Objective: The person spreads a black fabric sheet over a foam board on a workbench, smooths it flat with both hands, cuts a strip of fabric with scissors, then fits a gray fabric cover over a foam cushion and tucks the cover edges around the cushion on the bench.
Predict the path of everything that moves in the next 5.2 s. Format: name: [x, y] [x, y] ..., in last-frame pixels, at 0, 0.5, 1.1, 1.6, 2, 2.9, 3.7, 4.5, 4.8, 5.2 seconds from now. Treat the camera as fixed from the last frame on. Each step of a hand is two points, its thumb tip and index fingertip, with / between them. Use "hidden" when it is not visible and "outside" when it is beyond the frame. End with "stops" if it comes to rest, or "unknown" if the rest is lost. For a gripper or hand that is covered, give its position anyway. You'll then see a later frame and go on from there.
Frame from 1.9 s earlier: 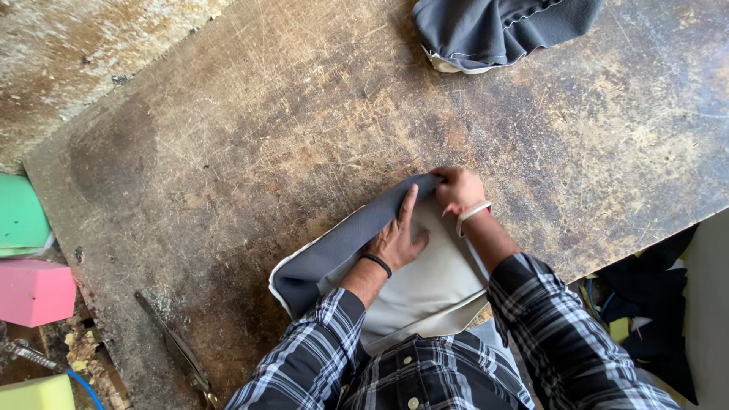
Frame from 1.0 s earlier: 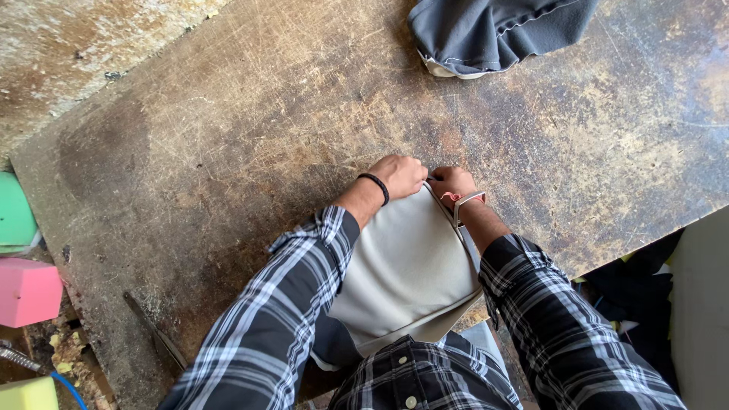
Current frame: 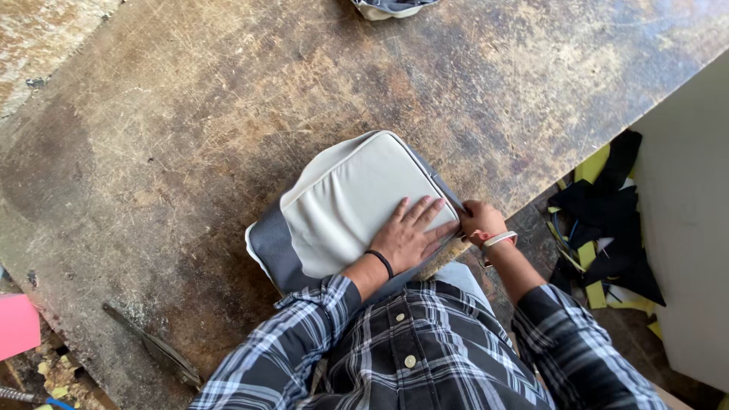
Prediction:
foam cushion with light gray cover: [355, 214] [357, 208] [354, 216] [354, 232] [345, 240] [341, 237] [338, 225] [352, 267] [354, 265] [343, 270]
left hand: [439, 241]/[456, 217] [396, 268]/[405, 252] [307, 262]/[296, 247] [271, 217]/[254, 218] [258, 225]/[246, 218] [258, 235]/[254, 236] [277, 156]/[268, 134] [320, 176]/[316, 171] [319, 168]/[313, 165] [330, 199]/[314, 179]
right hand: [455, 206]/[459, 211] [463, 200]/[465, 188] [460, 207]/[450, 200] [330, 202]/[311, 176] [258, 208]/[235, 201] [256, 191]/[257, 185] [385, 144]/[386, 150] [336, 175]/[339, 166] [334, 169]/[341, 162] [329, 166]/[331, 159]

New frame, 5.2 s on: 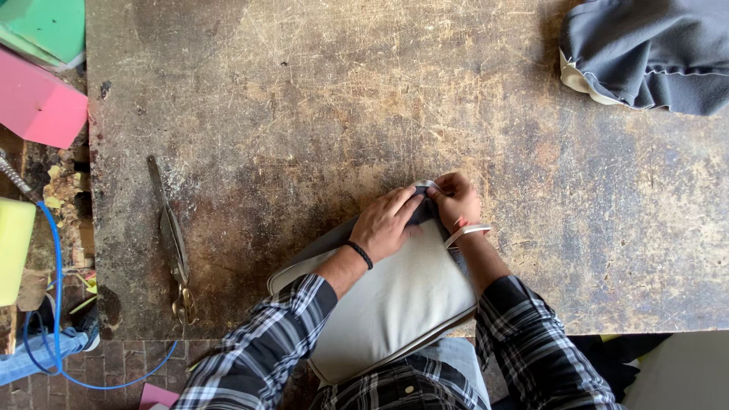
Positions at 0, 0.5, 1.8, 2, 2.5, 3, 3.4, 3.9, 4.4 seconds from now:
foam cushion with light gray cover: [382, 287] [387, 288] [389, 267] [392, 269] [387, 267] [386, 267] [376, 254] [369, 245] [365, 246]
left hand: [415, 219]/[416, 193] [410, 185]/[421, 180] [426, 158]/[425, 160] [437, 162]/[431, 167] [441, 185]/[431, 178] [438, 185]/[439, 183] [405, 197]/[406, 172] [425, 300]/[435, 277] [437, 292]/[428, 288]
right hand: [428, 187]/[434, 183] [426, 194]/[431, 181] [457, 197]/[461, 196] [445, 216]/[463, 214] [466, 203]/[460, 201] [452, 179]/[452, 183] [459, 245]/[468, 219] [456, 275]/[484, 261] [472, 298]/[447, 269]

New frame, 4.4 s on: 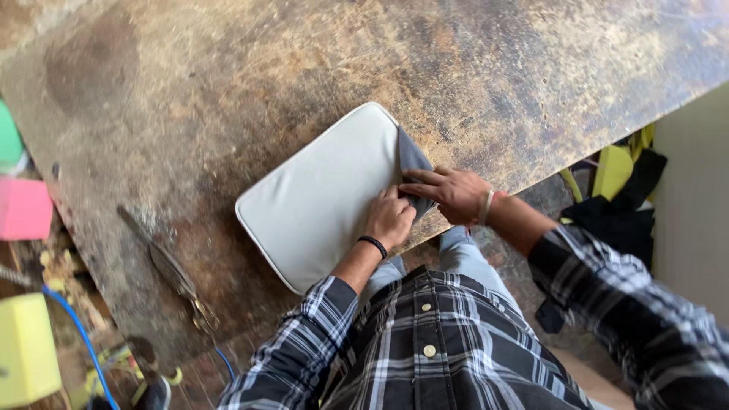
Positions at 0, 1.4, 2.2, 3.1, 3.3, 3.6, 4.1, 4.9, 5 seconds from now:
foam cushion with light gray cover: [333, 196] [326, 189] [331, 185] [379, 169] [383, 170] [377, 164] [357, 120] [375, 117] [381, 122]
left hand: [414, 208]/[408, 212] [416, 231]/[417, 208] [315, 227]/[268, 219] [286, 224]/[290, 217] [285, 197]/[290, 195] [264, 184]/[271, 178] [247, 186]/[226, 157] [261, 156]/[259, 155] [267, 156]/[264, 153]
right hand: [444, 196]/[409, 180] [429, 188]/[432, 186] [421, 189]/[418, 162] [300, 217]/[283, 183] [356, 131]/[362, 92] [399, 41]/[410, 40] [311, 146]/[297, 116] [270, 126]/[283, 124] [264, 133]/[276, 127]

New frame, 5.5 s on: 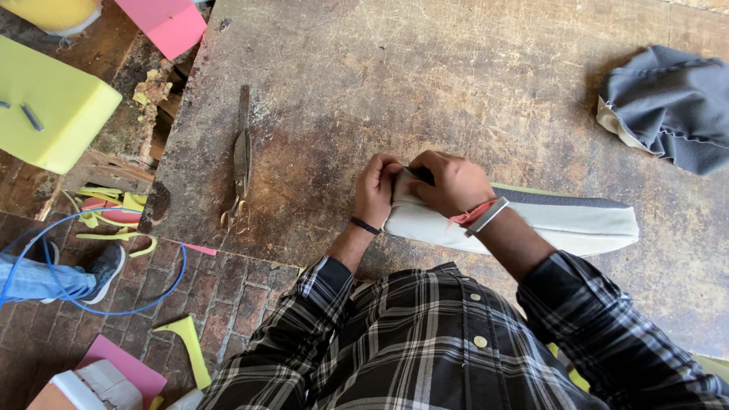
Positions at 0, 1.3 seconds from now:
foam cushion with light gray cover: [510, 219] [461, 227]
left hand: [388, 166]/[396, 165] [571, 224]/[551, 209]
right hand: [410, 181]/[418, 166] [581, 213]/[576, 216]

